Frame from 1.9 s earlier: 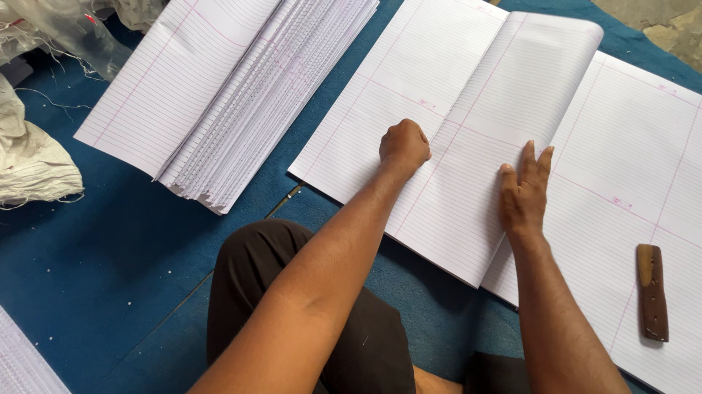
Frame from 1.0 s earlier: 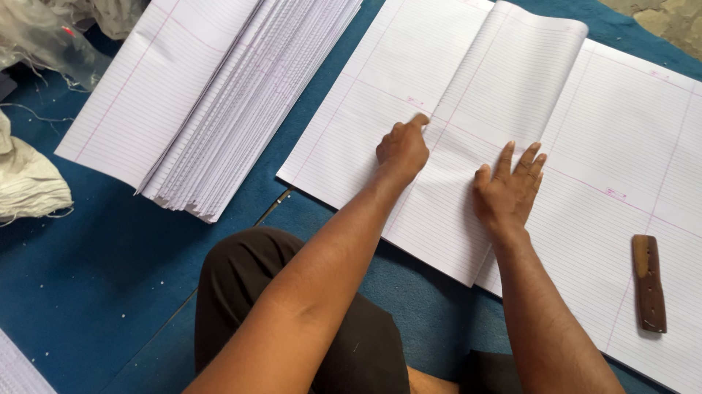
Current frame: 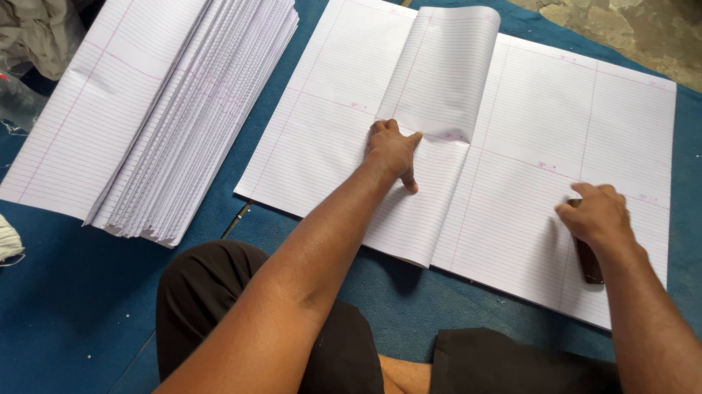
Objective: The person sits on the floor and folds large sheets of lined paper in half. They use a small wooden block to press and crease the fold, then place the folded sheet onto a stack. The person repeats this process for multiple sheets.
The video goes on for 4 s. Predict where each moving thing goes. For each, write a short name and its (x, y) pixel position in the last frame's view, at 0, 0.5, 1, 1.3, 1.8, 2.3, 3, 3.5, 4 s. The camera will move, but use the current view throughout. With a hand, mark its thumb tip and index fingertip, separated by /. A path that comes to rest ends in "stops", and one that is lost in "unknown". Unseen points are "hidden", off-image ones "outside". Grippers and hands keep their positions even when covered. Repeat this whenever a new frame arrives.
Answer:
small brown wooden block: (587, 243) (571, 221) (465, 175) (453, 183) (479, 121) (494, 57) (503, 25) (489, 73) (471, 153)
left hand: (413, 195)/(420, 132) (412, 194)/(419, 133) (412, 196)/(418, 134) (413, 195)/(417, 134) (411, 195)/(418, 132) (411, 195)/(418, 131) (410, 192)/(418, 129) (406, 194)/(416, 130) (414, 194)/(404, 125)
right hand: (556, 209)/(576, 191) (560, 220)/(571, 215) (459, 182)/(454, 155) (450, 196)/(444, 170) (470, 137)/(466, 112) (489, 76)/(489, 50) (499, 48)/(511, 25) (483, 93)/(483, 71) (464, 164)/(458, 144)

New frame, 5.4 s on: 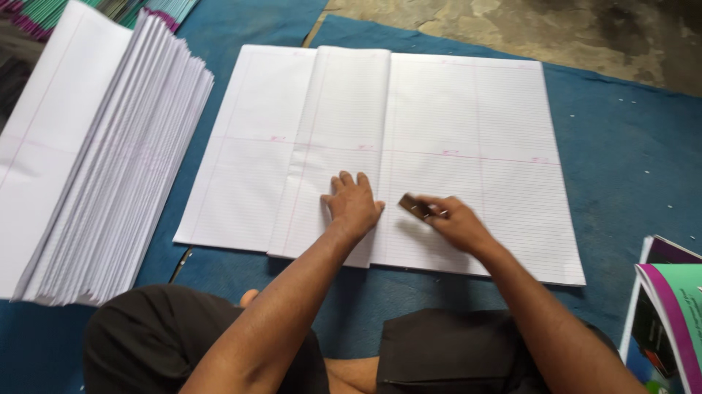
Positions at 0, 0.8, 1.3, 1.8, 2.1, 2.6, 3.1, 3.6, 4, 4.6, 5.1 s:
small brown wooden block: (424, 211) (588, 210) (596, 216) stops
folded lined paper sheets: (340, 151) (330, 151) (331, 150) (351, 132) (342, 131) (299, 158) (256, 145) (87, 118) (30, 155) (47, 166) (10, 161)
left hand: (383, 203)/(358, 173) (364, 196)/(351, 158) (358, 178)/(345, 142) (352, 124)/(343, 99) (317, 128)/(314, 111) (269, 175)/(268, 168) (231, 149)/(220, 130) (56, 120)/(39, 98) outside (32, 178)/(6, 161) (98, 121)/(88, 100)
right hand: (427, 219)/(418, 199) (587, 214)/(595, 198) (506, 180)/(511, 164) (402, 164)/(401, 175) (379, 170)/(374, 182) (331, 197)/(343, 203) (275, 181)/(290, 174) (106, 156)/(135, 147) (26, 207)/(68, 190) (52, 223)/(112, 169) (167, 171)/(200, 146)

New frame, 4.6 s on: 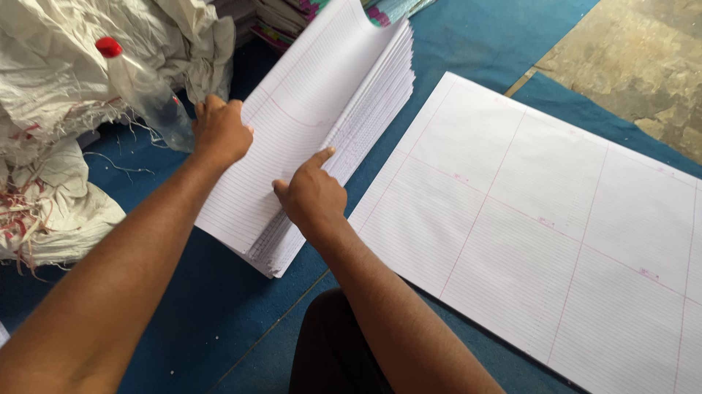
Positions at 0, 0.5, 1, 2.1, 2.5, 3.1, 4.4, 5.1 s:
folded lined paper sheets: (287, 131) (274, 120) (412, 61) (412, 61) (412, 61) hidden hidden hidden
large lined paper sheets: (559, 232) (559, 232) (559, 232) (559, 232) (559, 232) (561, 226) (542, 225) (551, 226)
left hand: (252, 130)/(238, 108) (346, 109)/(347, 89) (478, 221)/(476, 205) (641, 358)/(646, 342) (638, 356)/(643, 335) (691, 373)/(673, 350) (691, 269)/(680, 275) outside/(698, 270)
right hand: (274, 183)/(333, 153) (384, 177)/(406, 161) (508, 259)/(516, 252) outside outside outside outside outside

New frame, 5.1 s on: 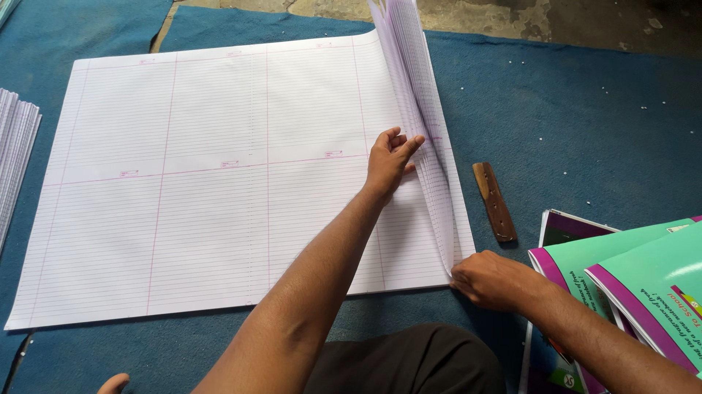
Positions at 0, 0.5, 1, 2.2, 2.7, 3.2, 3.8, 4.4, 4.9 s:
left hand: (420, 137)/(398, 130) (422, 155)/(417, 127) (427, 143)/(417, 136) (432, 145)/(416, 136) (429, 146)/(417, 137) (417, 161)/(409, 121) (426, 145)/(421, 145) (410, 145)/(407, 155) (415, 146)/(411, 146)
right hand: (454, 286)/(470, 296) (454, 286)/(471, 295) (454, 286)/(471, 294) (453, 285)/(470, 294) (454, 284)/(471, 294) (452, 284)/(468, 293) (451, 285)/(470, 294) (455, 290)/(488, 288) (412, 169)/(434, 162)

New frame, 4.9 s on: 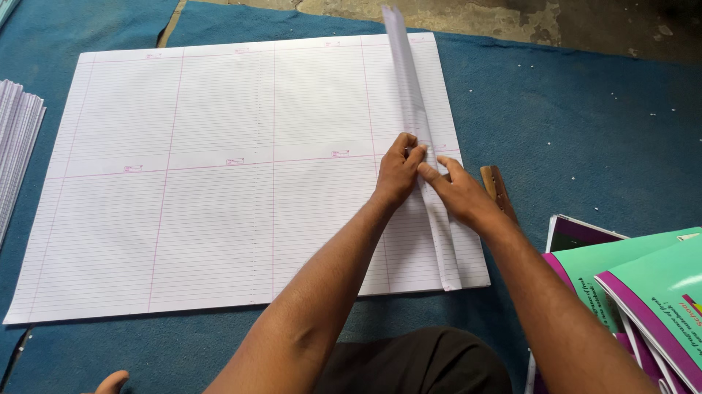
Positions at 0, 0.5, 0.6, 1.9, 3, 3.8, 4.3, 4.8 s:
large lined paper sheets: (261, 163) (260, 163) (260, 161) (284, 164) (190, 170) (187, 170) (195, 169) (185, 173)
left hand: (425, 144)/(421, 145) (426, 136)/(408, 123) (426, 133)/(414, 126) (237, 172)/(233, 178) (65, 188)/(60, 186) (57, 188)/(60, 189) (95, 163)/(89, 165) (196, 225)/(175, 185)
right hand: (422, 167)/(443, 161) (470, 187)/(470, 195) (469, 186)/(471, 194) (327, 187)/(358, 154) (237, 185)/(272, 140) (247, 163)/(267, 135) (250, 171)/(263, 145) (253, 177)/(268, 149)

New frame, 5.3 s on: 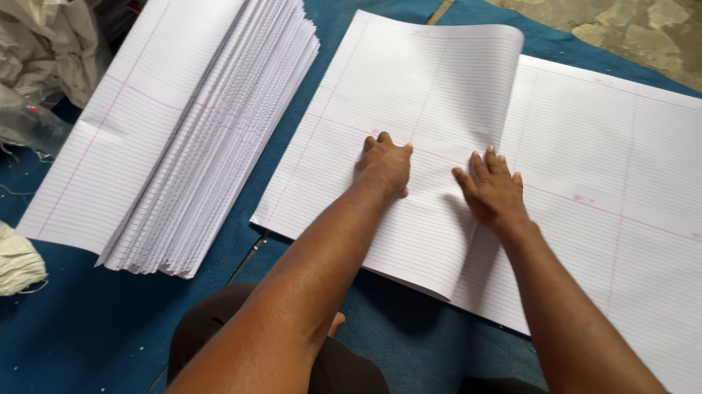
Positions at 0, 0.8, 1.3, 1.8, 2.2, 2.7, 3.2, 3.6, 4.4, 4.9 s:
small brown wooden block: hidden hidden outside outside (570, 217) (521, 186) (539, 90) (551, 52) (540, 113) (518, 216)
left hand: (400, 194)/(409, 147) (398, 201)/(404, 157) (393, 197)/(440, 164) (434, 221)/(447, 159) (438, 221)/(458, 156) (438, 219)/(455, 156) (436, 221)/(455, 158) (437, 222)/(456, 158) (439, 221)/(450, 156) (433, 214)/(414, 151)
right hand: (455, 172)/(476, 153) outside outside outside (535, 216)/(519, 188) (493, 206)/(485, 181) (520, 115)/(519, 91) (536, 76)/(545, 57) (516, 135)/(515, 111) (491, 215)/(480, 192)

